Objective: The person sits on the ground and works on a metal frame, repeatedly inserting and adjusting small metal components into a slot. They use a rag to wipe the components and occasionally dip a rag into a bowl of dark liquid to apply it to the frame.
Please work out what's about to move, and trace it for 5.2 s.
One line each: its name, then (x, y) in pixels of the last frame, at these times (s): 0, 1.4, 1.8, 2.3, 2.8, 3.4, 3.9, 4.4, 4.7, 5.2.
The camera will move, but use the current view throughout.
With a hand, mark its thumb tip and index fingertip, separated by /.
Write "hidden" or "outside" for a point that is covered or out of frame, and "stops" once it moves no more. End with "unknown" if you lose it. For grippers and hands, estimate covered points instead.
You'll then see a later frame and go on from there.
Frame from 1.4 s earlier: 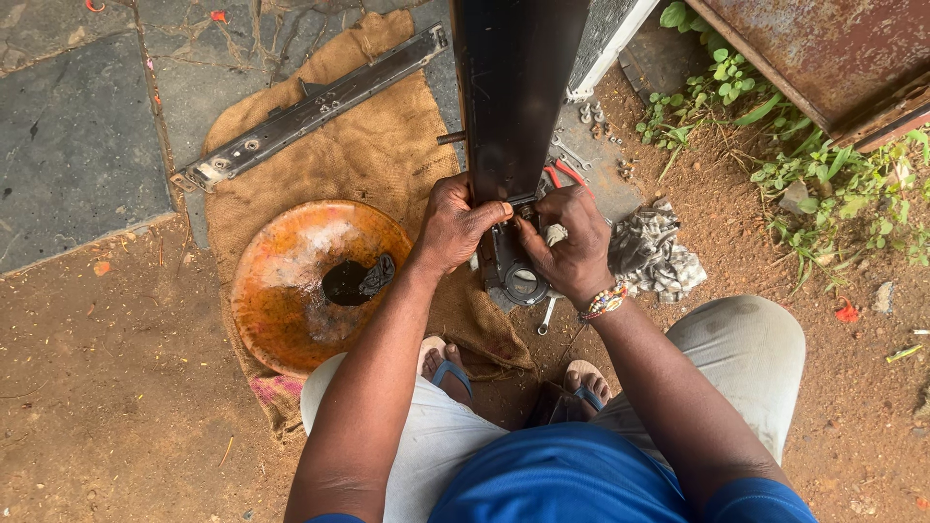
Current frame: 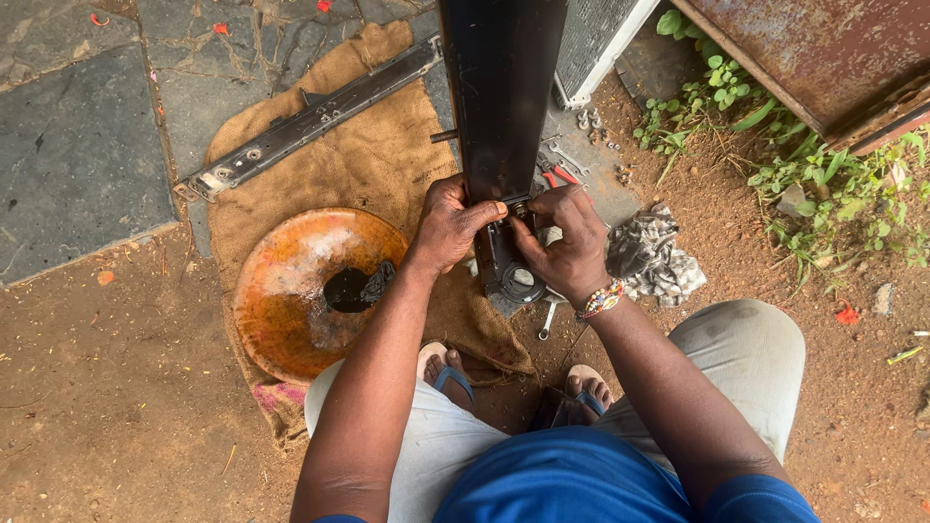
long black metal frame with ring bracket: (501, 109) (515, 115) (516, 116) (515, 118) stops
left hand: (504, 208)/(501, 199) (508, 215)/(510, 209) stops

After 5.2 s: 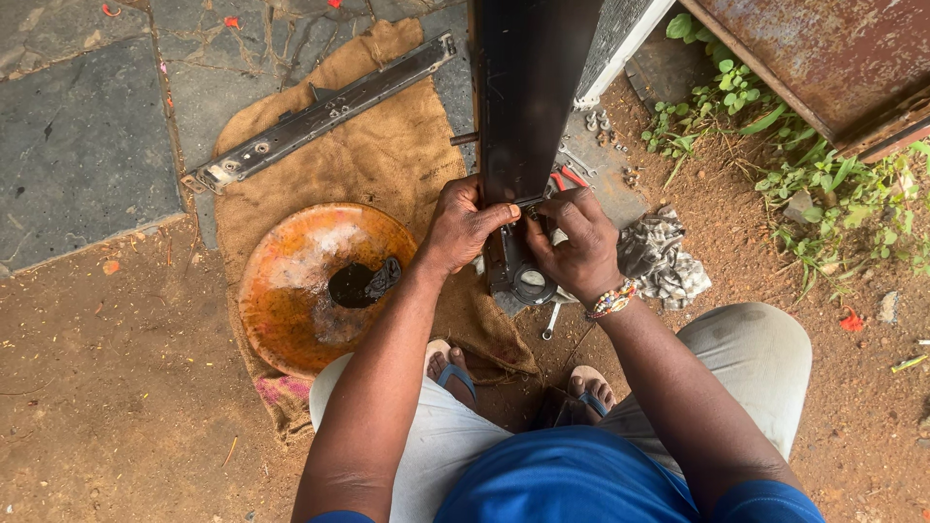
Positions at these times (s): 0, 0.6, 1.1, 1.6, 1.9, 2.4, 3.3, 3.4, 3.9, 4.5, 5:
long black metal frame with ring bracket: (527, 109) (507, 104) (503, 108) (446, 111) (370, 95) (388, 148) (414, 160) (407, 161) (406, 162) (391, 99) (490, 103)
small metal nut: (532, 214) (522, 201) (523, 200) (504, 186) (488, 187) (488, 193) (502, 189) (498, 192) (497, 195) (509, 182) (519, 172)
left hand: (514, 211)/(515, 204) (497, 186)/(505, 192) (496, 187)/(503, 192) (476, 176)/(475, 177) (464, 173)/(448, 153) (464, 191)/(454, 176) (485, 195)/(475, 176) (482, 198)/(471, 183) (468, 193)/(467, 185) (476, 172)/(465, 162) (495, 171)/(497, 162)
right hand: (528, 221)/(545, 210) (533, 240)/(541, 237) (533, 242)/(531, 261) (602, 190)/(575, 206) (595, 205)/(591, 206) (579, 223)/(577, 221) (582, 221)/(581, 222) (585, 220)/(584, 220) (575, 233)/(576, 230) (588, 209)/(588, 211) (558, 179)/(566, 178)

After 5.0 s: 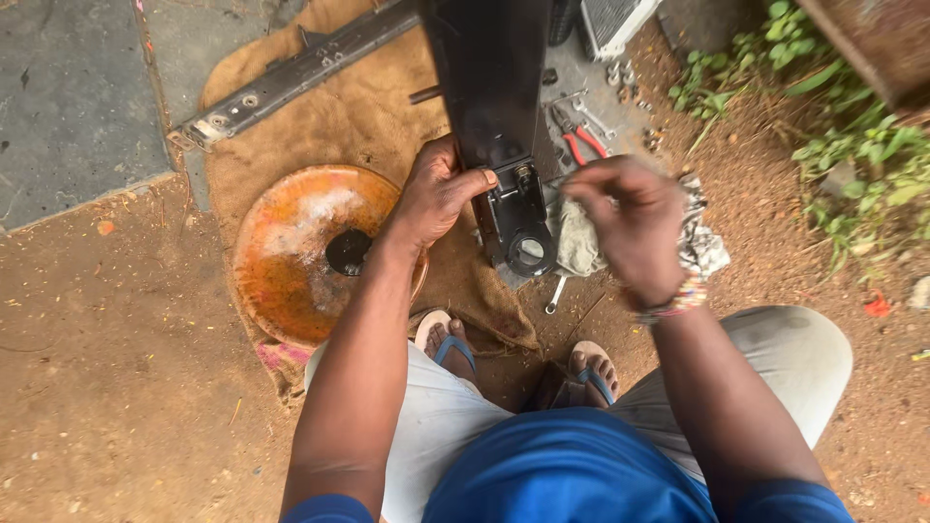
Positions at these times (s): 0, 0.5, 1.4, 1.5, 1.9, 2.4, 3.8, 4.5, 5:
long black metal frame with ring bracket: (490, 90) (517, 85) (538, 90) (537, 91) (542, 89) (545, 84) (555, 78) (539, 84) (543, 91)
small metal washer: (559, 185) (502, 207) (518, 204) (517, 205) (513, 209) (520, 210) (522, 216) hidden hidden
left hand: (494, 174)/(497, 161) (496, 203)/(510, 170) (516, 218)/(518, 181) (516, 217)/(518, 180) (512, 220)/(517, 184) (512, 219)/(513, 189) (514, 209)/(522, 189) (515, 209)/(519, 190) (513, 215)/(516, 194)
right hand: (569, 185)/(579, 186) (508, 210)/(518, 201) (526, 206)/(533, 205) (524, 208)/(531, 206) (520, 216)/(531, 216) (526, 216)/(534, 212) (528, 232)/(531, 228) (522, 229)/(527, 215) (526, 224)/(529, 213)

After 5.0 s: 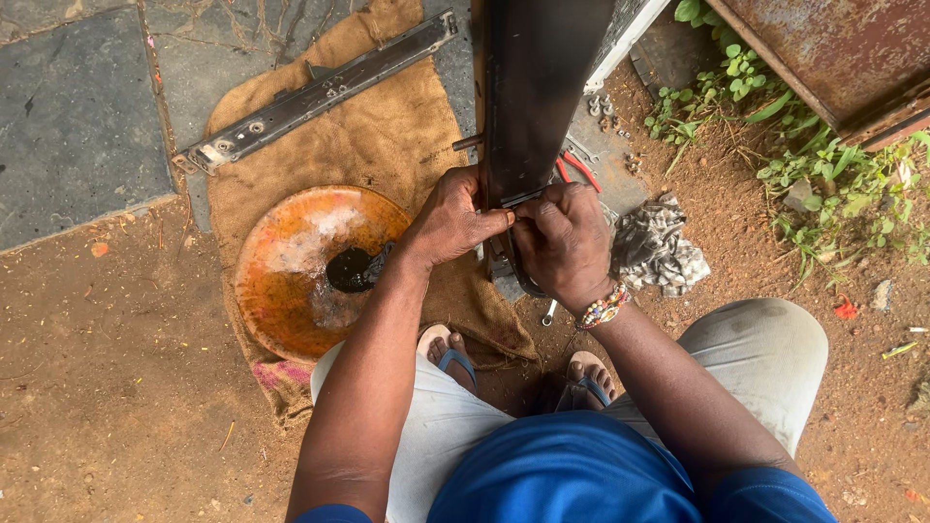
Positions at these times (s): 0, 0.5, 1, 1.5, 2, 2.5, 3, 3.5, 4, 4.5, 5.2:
long black metal frame with ring bracket: (535, 102) (517, 105) (412, 84) (372, 152) (361, 126) (417, 65) (516, 87) (534, 84) (562, 71) (608, 33) (597, 34)
small metal nut: hidden hidden (519, 185) (510, 202) (518, 193) (530, 179) (542, 171) hidden hidden hidden hidden
left hand: (509, 214)/(510, 195) (502, 211)/(510, 199) (488, 194)/(489, 180) (475, 213)/(473, 192) (484, 207)/(479, 184) (506, 186)/(502, 183) (511, 181)/(517, 180) (517, 194)/(515, 193) (528, 199)/(529, 197) (543, 205)/(544, 191) (550, 203)/(545, 203)
right hand: (521, 220)/(525, 209) (520, 216)/(524, 204) (627, 160)/(624, 165) (592, 209)/(594, 212) (585, 215)/(588, 213) (598, 199)/(599, 199) (574, 196)/(583, 193) (539, 211)/(546, 195) (549, 212)/(553, 200) (549, 215)/(554, 204) (558, 209)/(557, 201)

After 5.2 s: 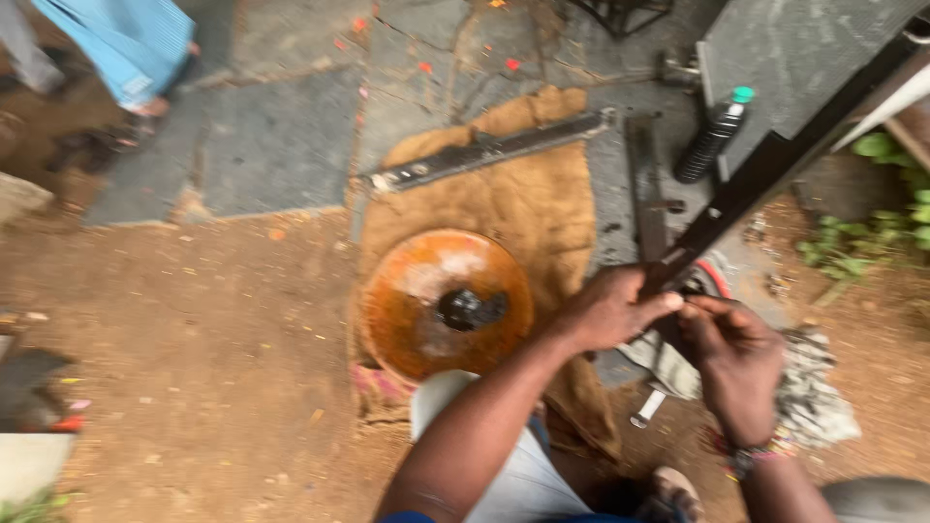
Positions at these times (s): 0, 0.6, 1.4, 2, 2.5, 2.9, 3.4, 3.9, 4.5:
long black metal frame with ring bracket: (770, 163) (787, 166) (792, 174) (792, 178) (789, 180) (786, 172) (752, 179) (730, 191) (735, 194)
left hand: (679, 301)/(672, 300) (677, 304)/(679, 290) (680, 303)/(683, 289) (680, 307)/(683, 290) (678, 307)/(681, 287) (675, 301)/(677, 284) (669, 303)/(674, 294) (660, 299)/(652, 297) (658, 299)/(656, 296)

